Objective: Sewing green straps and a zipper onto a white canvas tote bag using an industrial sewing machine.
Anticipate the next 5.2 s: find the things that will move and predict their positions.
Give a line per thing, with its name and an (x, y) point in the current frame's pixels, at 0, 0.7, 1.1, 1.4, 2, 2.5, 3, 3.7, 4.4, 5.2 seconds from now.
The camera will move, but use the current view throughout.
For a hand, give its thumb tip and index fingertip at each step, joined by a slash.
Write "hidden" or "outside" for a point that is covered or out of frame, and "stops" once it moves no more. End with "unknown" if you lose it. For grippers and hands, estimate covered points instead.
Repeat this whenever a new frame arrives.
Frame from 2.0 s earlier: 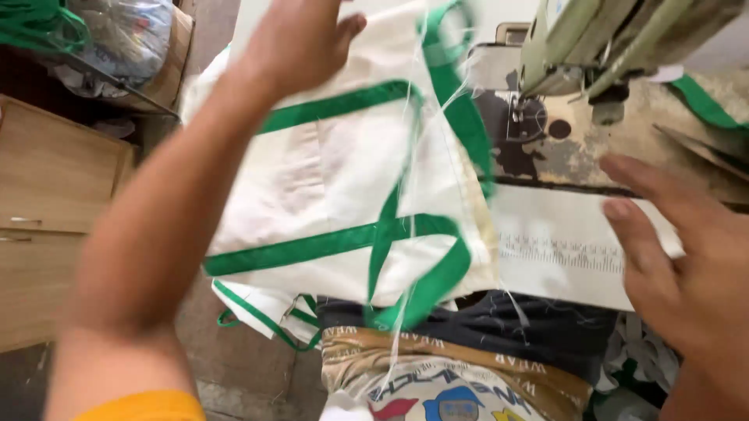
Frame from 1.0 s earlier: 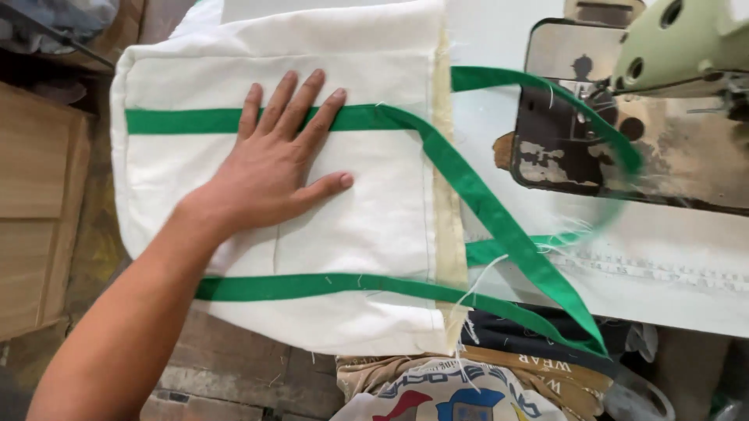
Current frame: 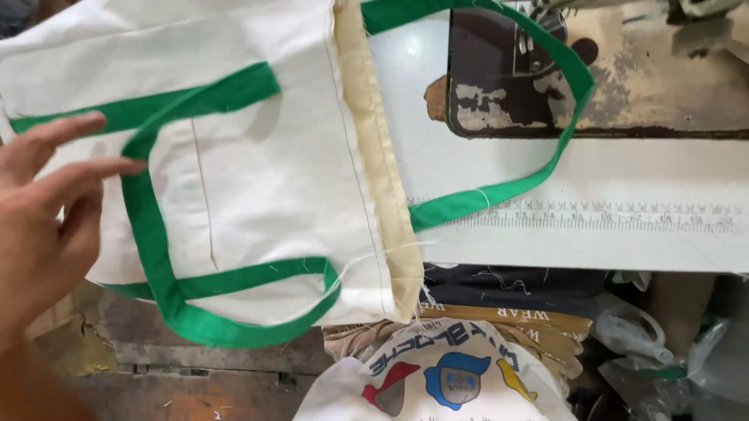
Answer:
white canvas tote bag with green straps: (211, 170) (208, 194) (201, 193) (220, 203) (216, 181) (264, 223) (302, 190) (303, 182) (295, 183) (280, 179)
left hand: (82, 177)/(132, 166) (286, 275)/(291, 236) (330, 227)/(322, 236) (208, 189)/(186, 216) (165, 96)/(192, 4) (278, 75)/(274, 28) outside/(389, 29) (423, 49)/(448, 59) (426, 52)/(410, 57) (408, 92)/(430, 69)
right hand: (627, 350)/(666, 302) (572, 349)/(548, 311) (432, 301)/(430, 272) (391, 309)/(390, 346) (349, 237)/(413, 187) (437, 267)/(469, 303) (463, 260)/(478, 218) (480, 250)/(488, 210) (447, 268)/(457, 207) (444, 204)/(474, 168)

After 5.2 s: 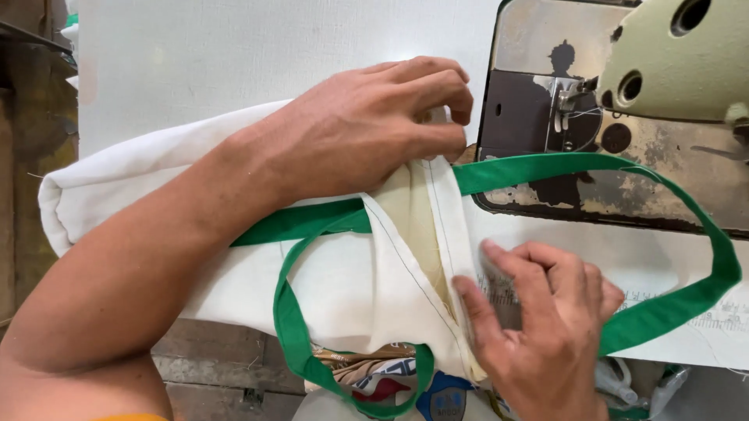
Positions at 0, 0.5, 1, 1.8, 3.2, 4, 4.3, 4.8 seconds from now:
white canvas tote bag with green straps: (281, 246) (265, 246) (263, 245) (252, 253) (250, 323) (257, 265) (263, 258) (266, 250)
left hand: (432, 164)/(460, 148) (418, 158)/(396, 160) (434, 129)/(438, 133) (419, 162)/(380, 154) (420, 295)/(421, 226) (430, 238)/(432, 168) (441, 244)/(436, 160) (444, 252)/(452, 150)
right hand: (458, 284)/(493, 249) (435, 303)/(434, 292) (442, 303)/(468, 286) (440, 280)/(440, 244) (418, 309)/(423, 250) (432, 346)/(443, 367) (429, 328)/(455, 304) (419, 293)/(444, 206)

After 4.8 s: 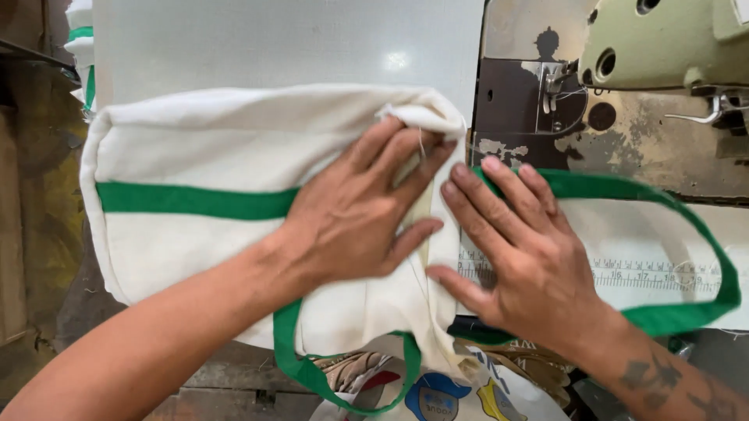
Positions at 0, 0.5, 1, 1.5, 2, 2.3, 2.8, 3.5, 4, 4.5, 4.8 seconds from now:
white canvas tote bag with green straps: (281, 234) (341, 222) (334, 225) (334, 223) (331, 219) (347, 212) (346, 206) (382, 220) (372, 238) stops
green zipper panel: outside outside outside outside outside outside outside outside outside (728, 380) (658, 366)
left hand: (447, 230)/(450, 133) (522, 204)/(529, 109) (527, 207)/(534, 119) (521, 207)/(526, 116) (527, 200)/(528, 111) (531, 185)/(539, 91) (546, 175)/(553, 75) outside outside (709, 367)/(682, 345) (685, 357)/(670, 324)
right hand: (425, 270)/(445, 185) (541, 228)/(584, 134) (504, 246)/(532, 172) (504, 243)/(534, 168) (503, 233)/(531, 160) (515, 222)/(541, 148) (530, 210)/(558, 137) outside outside outside (678, 403)/outside

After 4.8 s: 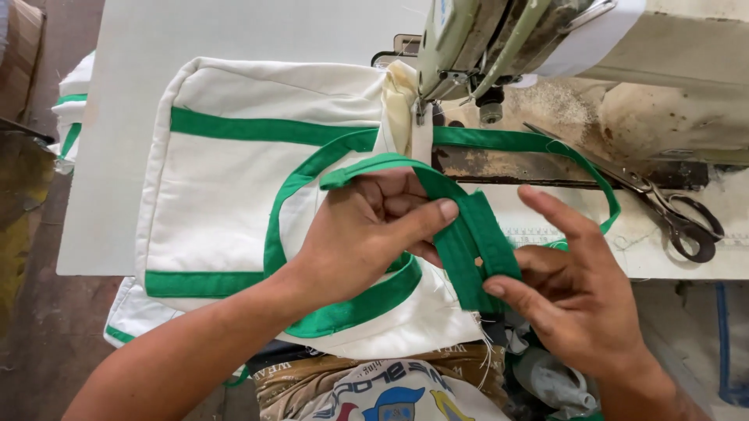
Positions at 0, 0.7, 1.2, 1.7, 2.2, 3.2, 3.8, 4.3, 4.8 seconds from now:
white canvas tote bag with green straps: (287, 205) (287, 205) (287, 205) (301, 197) (299, 193) (298, 191) stops
green zipper panel: (474, 251) (402, 322) (434, 274) (423, 223) (408, 217) (420, 214) (388, 208) stops
left hand: (453, 209)/(457, 204) (399, 257)/(396, 287) (417, 216)/(435, 177) (405, 116)/(391, 94) (370, 152)/(380, 100) (402, 158)/(415, 147) (401, 181)/(405, 138) (397, 176)/(406, 133) (393, 180)/(405, 138)
right hand: (496, 282)/(528, 191) (473, 314)/(444, 261) (444, 275)/(436, 264) (429, 156)/(401, 147) (420, 165)/(399, 149) (412, 202)/(419, 181) (431, 176)/(434, 142) (431, 166)/(428, 158) (426, 180)/(429, 140)

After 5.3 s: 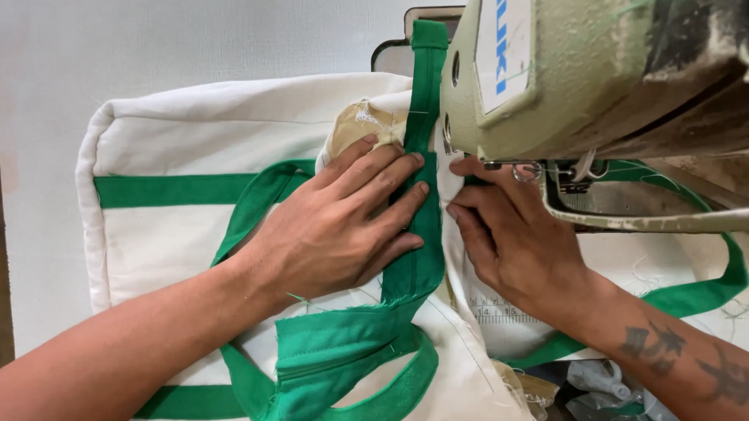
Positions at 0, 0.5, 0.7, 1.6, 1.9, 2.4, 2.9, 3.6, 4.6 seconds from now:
white canvas tote bag with green straps: (281, 251) (282, 252) (285, 251) (277, 250) (278, 251) (279, 225) (273, 252) (272, 247) (278, 255)
green zipper panel: (404, 292) (411, 291) (412, 292) (410, 285) (410, 285) (407, 266) (412, 284) (409, 281) (395, 278)
left hand: (428, 243)/(423, 187) (440, 237)/(436, 179) (442, 237)/(424, 181) (443, 239)/(432, 176) (442, 241)/(430, 177) (440, 227)/(441, 167) (438, 236)/(434, 176) (438, 232)/(436, 178) (428, 236)/(433, 183)
right hand: (457, 210)/(456, 204) (467, 220)/(472, 205) (456, 221)/(462, 190) (460, 233)/(456, 181) (455, 239)/(453, 184) (475, 223)/(440, 198) (456, 234)/(456, 176) (450, 227)/(456, 171) (590, 102)/(496, 118)

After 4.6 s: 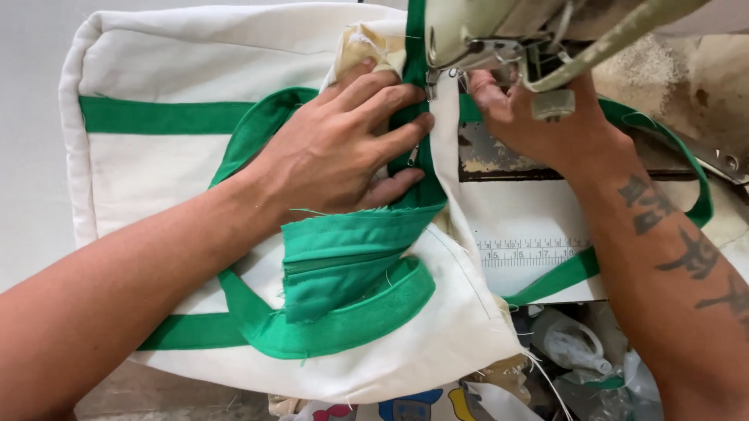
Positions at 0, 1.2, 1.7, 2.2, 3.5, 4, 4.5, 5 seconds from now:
white canvas tote bag with green straps: (275, 193) (264, 184) (268, 189) (270, 186) (270, 219) (275, 243) (275, 236) (264, 221)
green zipper panel: (392, 216) (398, 199) (394, 195) (398, 194) (380, 204) (422, 259) (426, 250) (414, 252)
left hand: (424, 174)/(429, 121) (429, 165)/(432, 118) (422, 170)/(434, 116) (428, 165)/(433, 118) (348, 260)/(377, 173) (395, 346)/(384, 320) (409, 326)/(433, 281) (395, 327)/(429, 288)

